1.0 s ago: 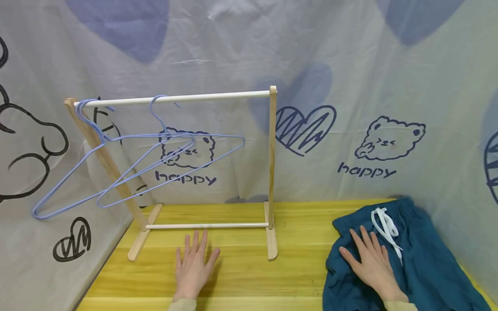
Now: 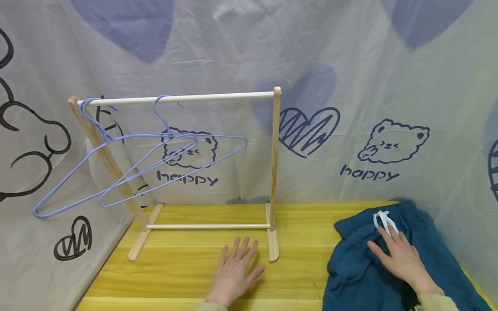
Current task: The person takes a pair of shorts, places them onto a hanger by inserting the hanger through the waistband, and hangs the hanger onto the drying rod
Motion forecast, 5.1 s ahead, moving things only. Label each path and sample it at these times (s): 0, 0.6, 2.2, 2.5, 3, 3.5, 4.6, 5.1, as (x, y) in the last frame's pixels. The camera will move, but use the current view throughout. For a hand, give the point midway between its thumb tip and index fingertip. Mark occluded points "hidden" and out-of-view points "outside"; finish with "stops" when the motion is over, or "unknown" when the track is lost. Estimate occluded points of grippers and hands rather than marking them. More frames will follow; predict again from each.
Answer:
teal shorts with white drawstring: (389, 272) (389, 272) (358, 268) (335, 259) (301, 270) (307, 269) (310, 264) (301, 240)
left hand: (259, 249) (296, 271) (291, 280) (269, 253) (232, 242) (264, 233) (258, 232) (229, 217)
right hand: (366, 230) (379, 227) unknown

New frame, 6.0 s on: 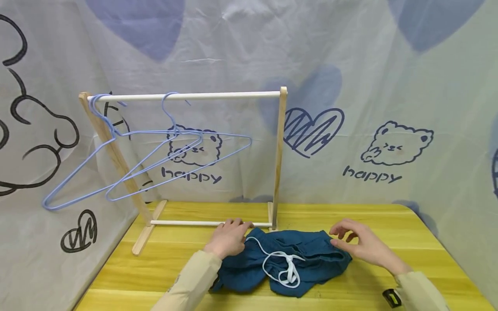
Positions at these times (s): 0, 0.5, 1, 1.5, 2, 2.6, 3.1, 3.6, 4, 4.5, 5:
teal shorts with white drawstring: (280, 263) (280, 263) (281, 262) (280, 262) (281, 263) (285, 254) (296, 235) (290, 192) (285, 217) (282, 232) (282, 236)
left hand: (247, 229) (259, 235) (252, 244) (250, 247) (251, 242) (248, 220) (238, 187) (224, 147) (225, 171) (226, 196) (227, 204)
right hand: (324, 235) (324, 245) (329, 246) (331, 241) (329, 238) (340, 217) (346, 181) (358, 140) (340, 172) (332, 198) (329, 205)

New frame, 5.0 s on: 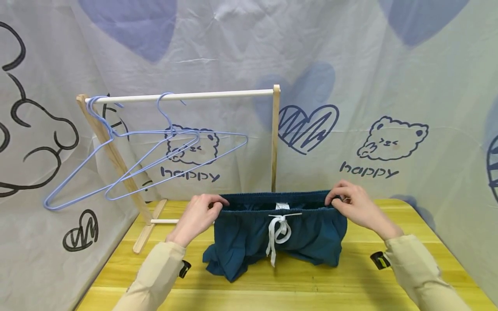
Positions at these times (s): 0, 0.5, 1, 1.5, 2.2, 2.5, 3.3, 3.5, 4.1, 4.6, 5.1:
teal shorts with white drawstring: (278, 232) (282, 241) stops
light blue wire hanger: (174, 151) (174, 151) (174, 151) (174, 151) (173, 152) (172, 148) (169, 146) (184, 164) (224, 202) (237, 208) (241, 208)
left hand: (224, 201) (192, 171) (152, 161) (141, 164) (134, 168) (133, 163) (123, 166) (132, 179) (174, 204) (191, 205) (193, 206)
right hand: (324, 200) (321, 204) (322, 205) (323, 206) (323, 206) (322, 206) (319, 205) (321, 206) (325, 211) stops

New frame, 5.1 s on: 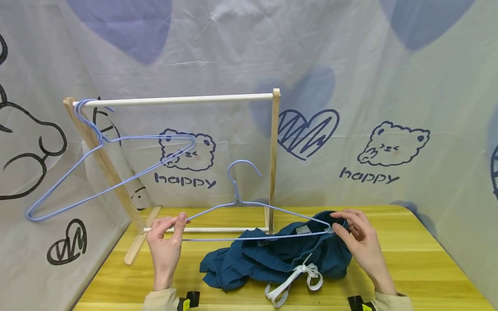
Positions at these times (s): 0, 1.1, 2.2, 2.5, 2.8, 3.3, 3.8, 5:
teal shorts with white drawstring: (280, 253) (280, 254) (281, 255) (282, 255) (281, 255) (283, 258) (291, 264) (295, 260)
light blue wire hanger: (240, 218) (254, 219) (277, 230) (283, 231) (292, 234) (304, 236) (311, 236) (324, 223)
left hand: (189, 215) (203, 216) (227, 220) (233, 221) (239, 223) (252, 230) (258, 232) (270, 258)
right hand: (328, 216) (326, 217) (321, 216) (319, 216) (316, 218) (313, 217) (313, 222) (328, 213)

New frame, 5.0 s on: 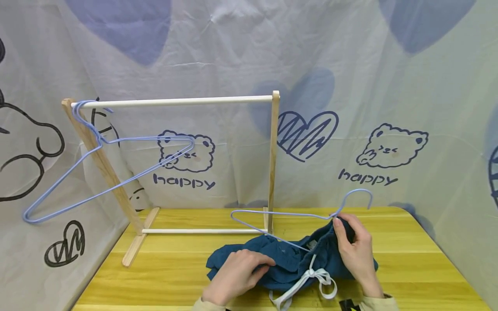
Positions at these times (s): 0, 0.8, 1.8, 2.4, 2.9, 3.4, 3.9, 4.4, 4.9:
teal shorts with white drawstring: (294, 262) (292, 261) (292, 260) (291, 260) (286, 258) (285, 259) (283, 260) (286, 263) (284, 268)
light blue wire hanger: (323, 225) (323, 225) (324, 225) (327, 224) (326, 223) (323, 225) (319, 229) (315, 233) (307, 237)
left hand: (269, 260) (259, 264) (252, 244) (245, 239) (233, 232) (223, 230) (221, 233) (231, 233) (244, 236)
right hand: (327, 215) (327, 214) (330, 215) (333, 215) (331, 215) (326, 217) (321, 221) (314, 224) (305, 230)

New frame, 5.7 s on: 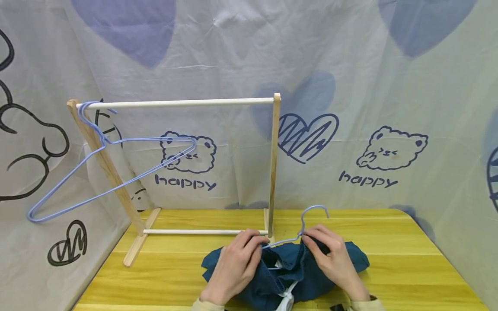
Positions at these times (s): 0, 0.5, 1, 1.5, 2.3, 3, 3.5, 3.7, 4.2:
teal shorts with white drawstring: (284, 274) (282, 275) (278, 273) (274, 268) (272, 264) (271, 263) (270, 265) (271, 266) (270, 270)
light blue wire hanger: (300, 240) (292, 241) (281, 234) (272, 230) (264, 224) (262, 222) (262, 226) (260, 228) (262, 231)
left hand: (263, 239) (262, 243) (252, 235) (243, 229) (231, 225) (228, 226) (232, 226) (233, 226) (238, 228)
right hand: (297, 233) (295, 232) (303, 228) (311, 223) (317, 220) (313, 220) (310, 223) stops

